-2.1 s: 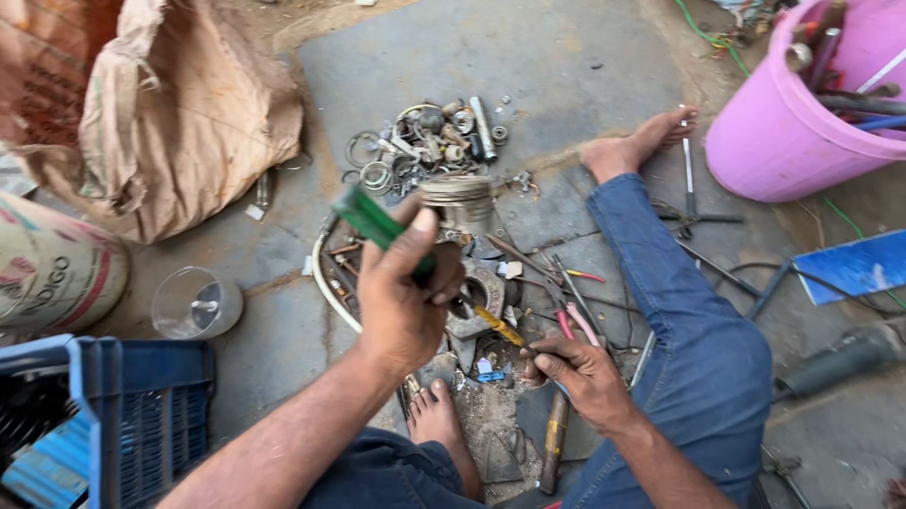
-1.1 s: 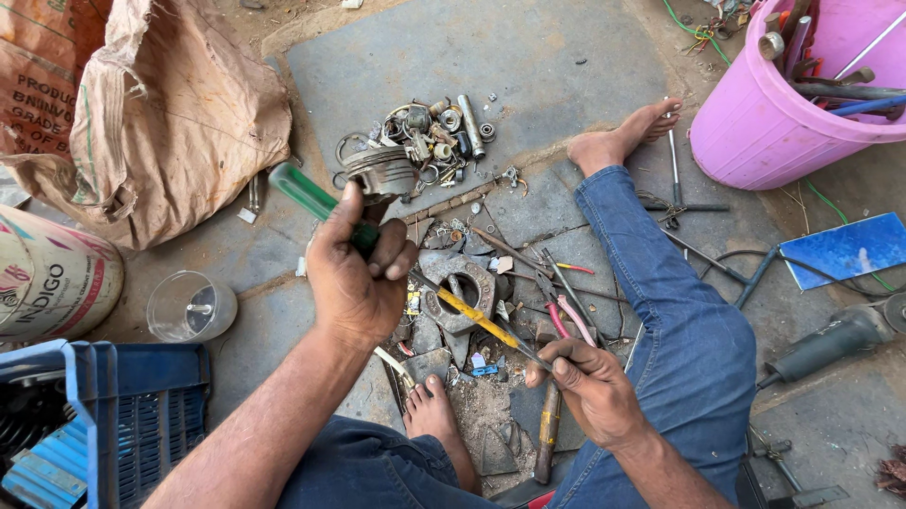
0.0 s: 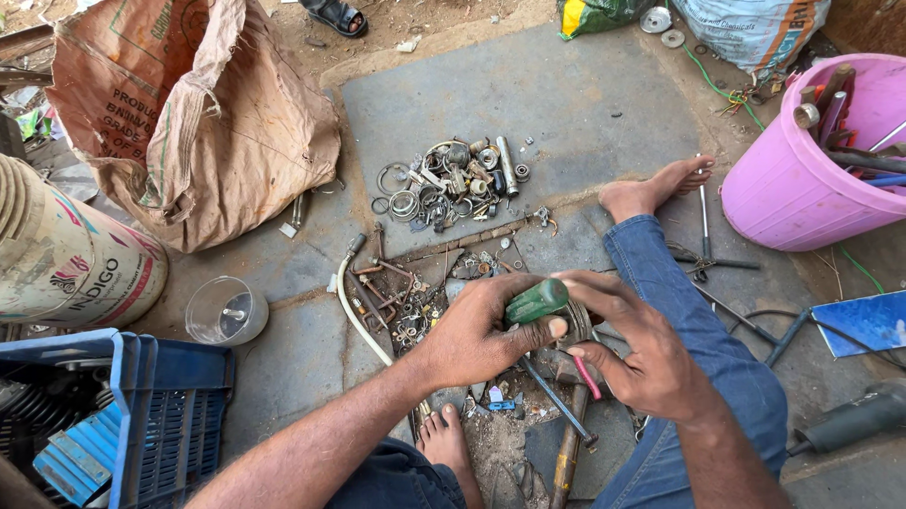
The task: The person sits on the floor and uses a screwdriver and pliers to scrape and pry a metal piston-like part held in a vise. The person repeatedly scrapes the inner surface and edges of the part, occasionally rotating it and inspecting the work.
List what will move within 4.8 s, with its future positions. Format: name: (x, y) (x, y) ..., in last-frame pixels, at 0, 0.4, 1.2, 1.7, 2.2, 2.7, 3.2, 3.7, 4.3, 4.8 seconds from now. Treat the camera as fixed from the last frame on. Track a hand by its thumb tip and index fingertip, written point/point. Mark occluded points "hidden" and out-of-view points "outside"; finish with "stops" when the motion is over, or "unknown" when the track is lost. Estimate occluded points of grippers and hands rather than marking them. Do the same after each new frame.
green-handled screwdriver with yellow shaft: (529, 308) (514, 300) (672, 280) (607, 326) (581, 276) (541, 276) (542, 291) (525, 289) (517, 287) (510, 289)
grooved metal piston: (569, 320) (559, 300) (501, 336) (477, 323) stops
left hand: (563, 332)/(555, 295) (565, 333)/(556, 308) (506, 358)/(509, 319) (479, 334)/(483, 311) (490, 346)/(489, 312) (480, 341)/(489, 313) stops
right hand: (566, 353)/(575, 281) (542, 335)/(583, 285) (761, 277)/(747, 255) (613, 300)/(617, 287) (588, 265)/(587, 254) (541, 270)/(550, 260) (528, 296)/(529, 287) (512, 293)/(511, 291) (502, 292)/(504, 286) (497, 295)/(496, 290)

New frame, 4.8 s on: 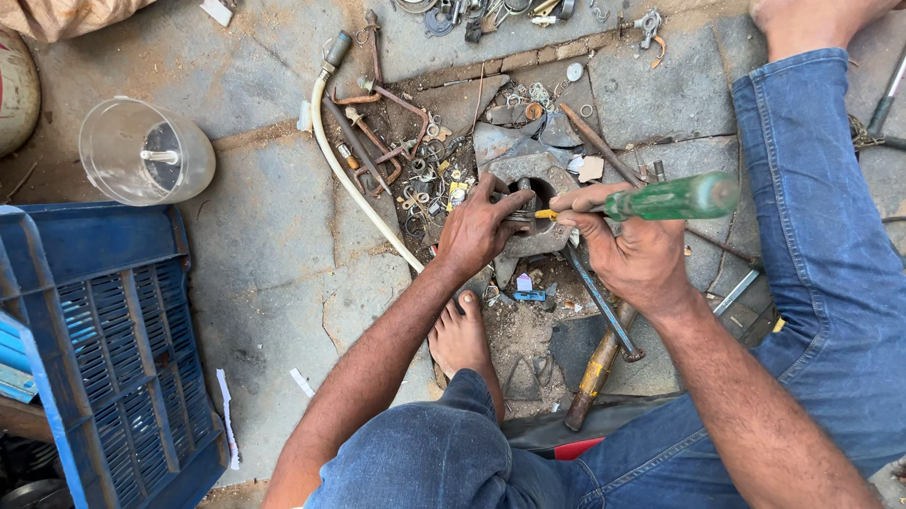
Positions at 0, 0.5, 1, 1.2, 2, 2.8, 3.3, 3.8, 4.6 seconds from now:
green-handled screwdriver with yellow shaft: (597, 208) (562, 220) (556, 221) (537, 212) (454, 242) outside outside outside (633, 179)
grooved metal piston: (520, 212) (519, 210) (518, 214) (509, 230) (525, 214) (528, 227) (501, 231) (515, 218) (515, 211)
left hand: (519, 227)/(531, 191) (521, 228)/(531, 191) (510, 240)/(517, 167) (544, 269)/(526, 166) (479, 261)/(474, 246) (499, 490)/(434, 501) outside outside (688, 185)/(611, 208)
right hand: (572, 212)/(573, 208) (561, 225)/(539, 215) (555, 222)/(536, 215) (541, 230)/(532, 208) (542, 229)/(508, 208) (506, 215)/(496, 186) (472, 231)/(481, 191) (486, 224)/(490, 190) (488, 219)/(484, 189)

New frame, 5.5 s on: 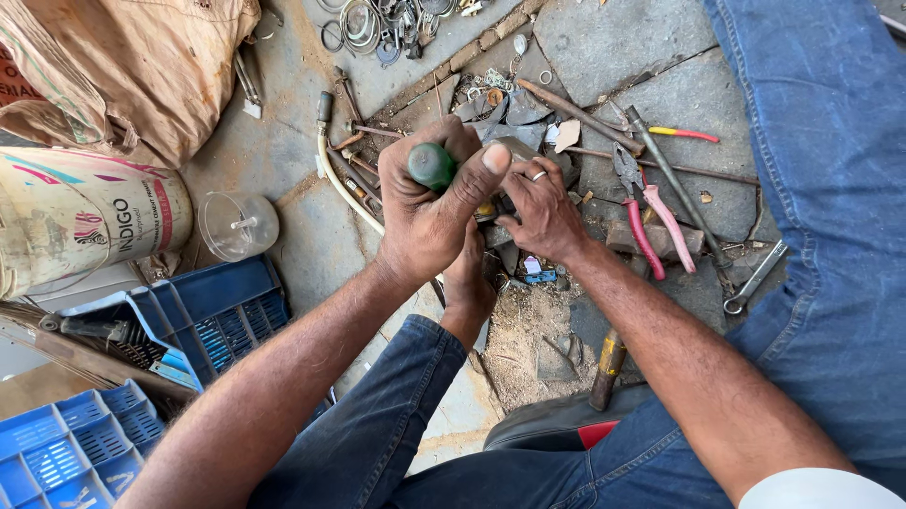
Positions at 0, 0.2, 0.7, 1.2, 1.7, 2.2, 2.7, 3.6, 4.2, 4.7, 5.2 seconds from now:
green-handled screwdriver with yellow shaft: (447, 181) (460, 175) (471, 186) (472, 185) (501, 204) (523, 218) (555, 239) (587, 230) (553, 263) (597, 238) (624, 234)
grooved metal piston: hidden hidden hidden hidden hidden hidden (467, 231) (467, 231) (467, 231) (467, 231) (480, 208)
pliers with red and pink handles: (641, 199) (641, 199) (641, 199) (641, 199) (641, 199) (638, 190) (636, 183) (660, 277) (730, 321) (675, 246) (664, 191)
left hand: (499, 158)/(461, 190) (518, 166)/(493, 180) (524, 179)/(506, 187) (527, 178)/(508, 187) (567, 198)/(531, 208) (594, 225)/(551, 211) (597, 255)/(576, 237) (621, 252)/(627, 233) (573, 259)/(584, 232) (644, 207)/(617, 167) (493, 246)/(488, 193)
right hand: (502, 220)/(497, 177) (507, 215)/(495, 175) (502, 217)/(494, 188) (502, 214)/(497, 193) (493, 212)/(496, 187) (587, 169)/(613, 132) (618, 221)/(666, 180) (686, 287)/(710, 240) (712, 293)/(747, 257) (606, 272)/(620, 212) (613, 230)/(640, 206)

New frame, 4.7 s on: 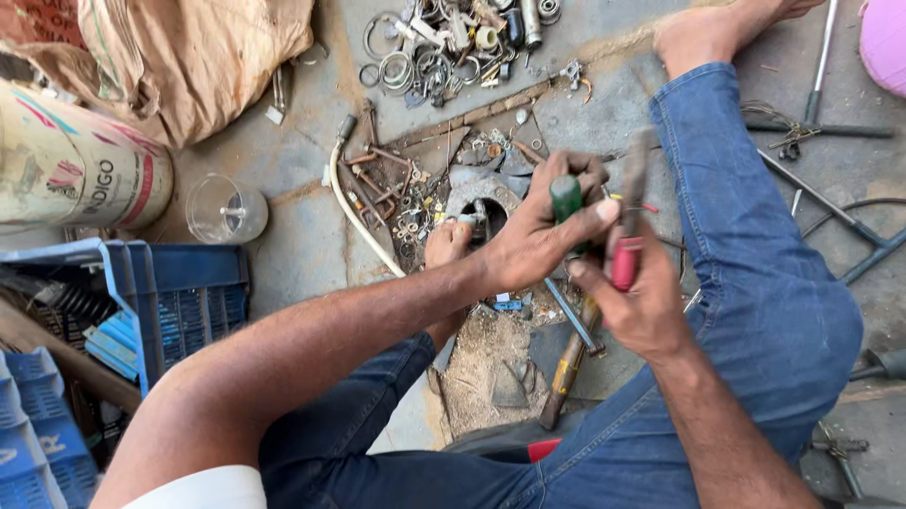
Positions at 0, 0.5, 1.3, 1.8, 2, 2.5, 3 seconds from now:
green-handled screwdriver with yellow shaft: (572, 240) (587, 259) (579, 266) (572, 279) (572, 279) (570, 271) (519, 185)
pliers with red and pink handles: (628, 233) (624, 218) (613, 218) (600, 220) (599, 219) (597, 213) (527, 119)
left hand: (609, 218)/(593, 193) (472, 263)/(477, 217) (466, 238)/(469, 225) (466, 238)/(468, 220) (463, 239)/(467, 222) (466, 240)/(469, 221) (534, 208)/(530, 173)
right hand: (575, 267)/(591, 224) (579, 253)/(601, 241) (569, 259)/(591, 243) (564, 269)/(587, 256) (562, 269)/(585, 257) (561, 266)/(583, 250) (517, 191)/(544, 157)

